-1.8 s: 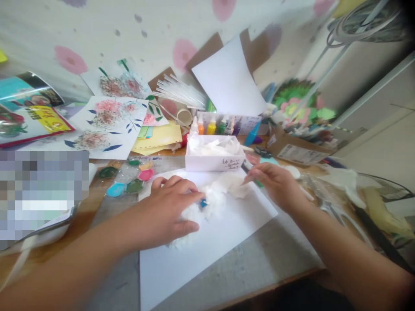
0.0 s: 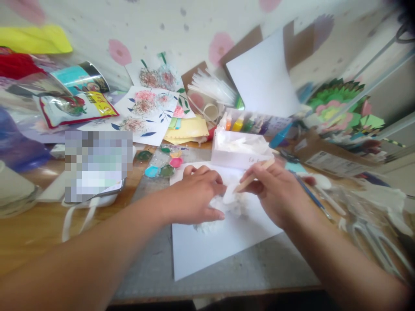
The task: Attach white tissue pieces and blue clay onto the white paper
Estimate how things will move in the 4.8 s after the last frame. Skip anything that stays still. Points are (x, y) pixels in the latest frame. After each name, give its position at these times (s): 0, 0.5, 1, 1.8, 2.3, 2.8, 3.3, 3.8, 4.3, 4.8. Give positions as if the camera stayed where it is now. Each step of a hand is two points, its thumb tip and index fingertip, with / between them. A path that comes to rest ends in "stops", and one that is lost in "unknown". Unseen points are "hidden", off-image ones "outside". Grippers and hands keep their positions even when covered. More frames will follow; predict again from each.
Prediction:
thin wooden stick: (253, 177) (241, 186) (245, 184) (233, 186) (235, 188) (266, 172) (281, 193) (258, 183) (241, 195) (245, 193)
left hand: (224, 218)/(222, 200) (225, 217)/(229, 196) (224, 218)/(228, 197) (224, 217)/(227, 198) (226, 213)/(228, 196) (227, 215)/(231, 198) (224, 210)/(230, 195) (224, 211)/(230, 195) (227, 215)/(223, 200) (228, 216)/(231, 198)
right hand: (255, 163)/(253, 175) (240, 178)/(239, 187) (245, 175)/(239, 184) (233, 182)/(234, 189) (240, 183)/(237, 190) (272, 165)/(265, 172) (280, 189)/(274, 194) (260, 177)/(256, 182) (245, 188)/(241, 195) (249, 185)/(244, 193)

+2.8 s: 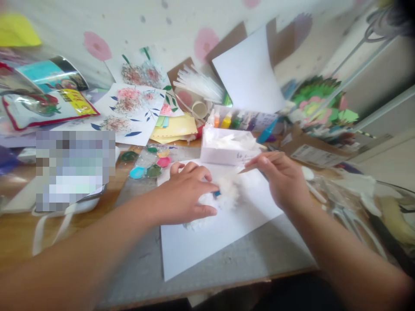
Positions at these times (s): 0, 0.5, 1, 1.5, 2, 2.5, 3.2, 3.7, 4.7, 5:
thin wooden stick: (252, 168) (267, 186) (245, 178) (227, 191) (231, 189) (241, 189) (230, 180) (221, 191) (240, 185) (269, 183)
white tissue piece: hidden hidden hidden (215, 196) (216, 198) (223, 192) (218, 194) (215, 198) hidden hidden
left hand: (216, 212)/(220, 195) (213, 207)/(219, 192) (213, 208)/(219, 192) (216, 212)/(212, 198) (216, 213)/(220, 195) (217, 213)/(219, 196) (217, 212)/(207, 202) (217, 214)/(218, 197) (214, 212)/(218, 196) (211, 208)/(218, 192)
right hand: (257, 160)/(250, 167) (266, 183)/(261, 188) (247, 172)/(243, 178) (231, 184)/(228, 191) (235, 181)/(230, 189) (245, 172)/(241, 184) (233, 166)/(232, 175) (224, 190)/(222, 196) (249, 174)/(243, 183) (273, 173)/(268, 180)

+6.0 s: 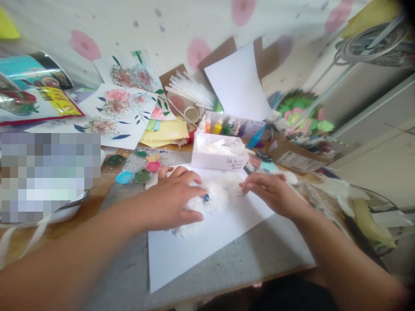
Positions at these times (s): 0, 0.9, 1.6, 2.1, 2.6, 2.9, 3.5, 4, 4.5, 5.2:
thin wooden stick: (248, 188) (227, 179) (211, 194) (229, 187) (229, 193) (216, 193) (250, 184) (261, 188) (254, 186) (256, 187)
left hand: (202, 216)/(208, 199) (204, 220)/(195, 207) (204, 220)/(206, 201) (203, 223)/(209, 204) (202, 234)/(211, 218) (206, 222)/(207, 212) (202, 223)/(211, 207) (201, 223)/(209, 212) (200, 214)/(208, 200) (201, 225)/(207, 214)
right hand: (247, 183)/(244, 191) (227, 169)/(224, 180) (209, 190)/(209, 199) (235, 181)/(229, 188) (235, 190)/(228, 193) (218, 191)/(213, 195) (257, 177)/(250, 182) (264, 181)/(259, 187) (258, 181)/(253, 186) (260, 182)/(255, 188)

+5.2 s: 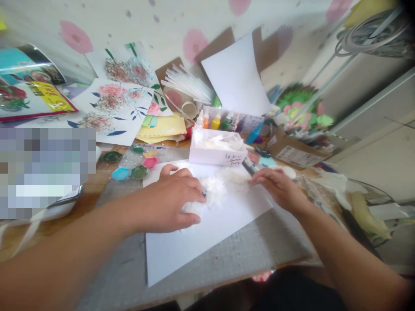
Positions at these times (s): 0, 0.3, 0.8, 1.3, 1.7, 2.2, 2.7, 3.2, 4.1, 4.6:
thin wooden stick: (254, 182) (256, 184) (259, 183) (257, 172) (216, 190) (213, 188) (210, 192) (208, 189) (255, 183) (245, 174)
white tissue piece: hidden hidden hidden (224, 187) (205, 191) (203, 193) hidden hidden hidden hidden
left hand: (199, 220)/(205, 210) (197, 220)/(205, 211) (196, 226)/(206, 212) (195, 233)/(210, 212) (190, 242)/(214, 208) (188, 244)/(211, 210) (189, 243)/(209, 212) (188, 242)/(207, 216) (198, 224)/(211, 198) (198, 225)/(209, 202)
right hand: (259, 178)/(253, 183) (262, 179)/(257, 184) (257, 182)/(255, 185) (250, 173)/(245, 175) (211, 184)/(210, 191) (211, 183)/(212, 191) (206, 191)/(207, 197) (210, 189)/(209, 194) (255, 177)/(254, 181) (243, 171)/(242, 176)

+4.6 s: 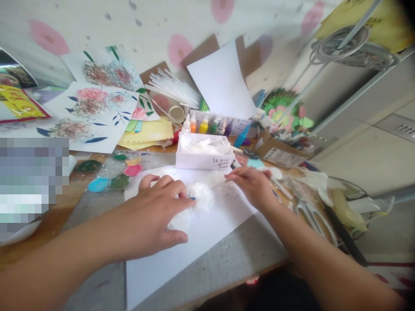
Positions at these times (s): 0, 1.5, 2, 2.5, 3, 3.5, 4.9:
thin wooden stick: (231, 179) (225, 174) (205, 192) (195, 199) (202, 196) (233, 182) (196, 199)
white tissue piece: hidden (201, 183) (192, 198) hidden hidden hidden hidden
left hand: (184, 236)/(196, 210) (183, 247)/(198, 219) (180, 251)/(192, 224) (181, 250)/(196, 219) (179, 249)/(195, 220) (181, 255)/(196, 230) (178, 266)/(193, 237)
right hand: (230, 175)/(229, 180) (214, 173)/(214, 181) (201, 187)/(202, 194) (194, 196)/(197, 203) (206, 189)/(205, 195) (233, 175)/(231, 181) (193, 190)/(194, 200)

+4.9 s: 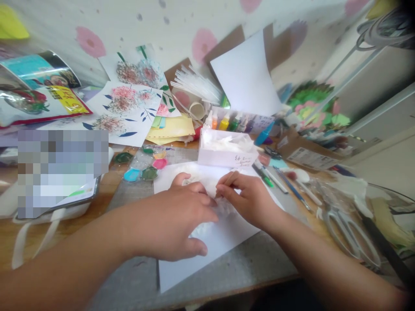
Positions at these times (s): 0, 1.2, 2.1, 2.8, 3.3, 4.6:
thin wooden stick: (222, 194) (226, 192) (226, 198) (261, 178) (261, 174) (223, 192)
left hand: (206, 256)/(219, 231) (204, 217)/(216, 216) (205, 219)/(222, 210) (203, 228)/(223, 211) (201, 230)/(221, 213) (202, 235)/(218, 218)
right hand: (219, 186)/(219, 195) (225, 187)/(224, 194) (229, 193)/(228, 199) (263, 173)/(259, 177) (262, 170)/(260, 176) (223, 189)/(223, 196)

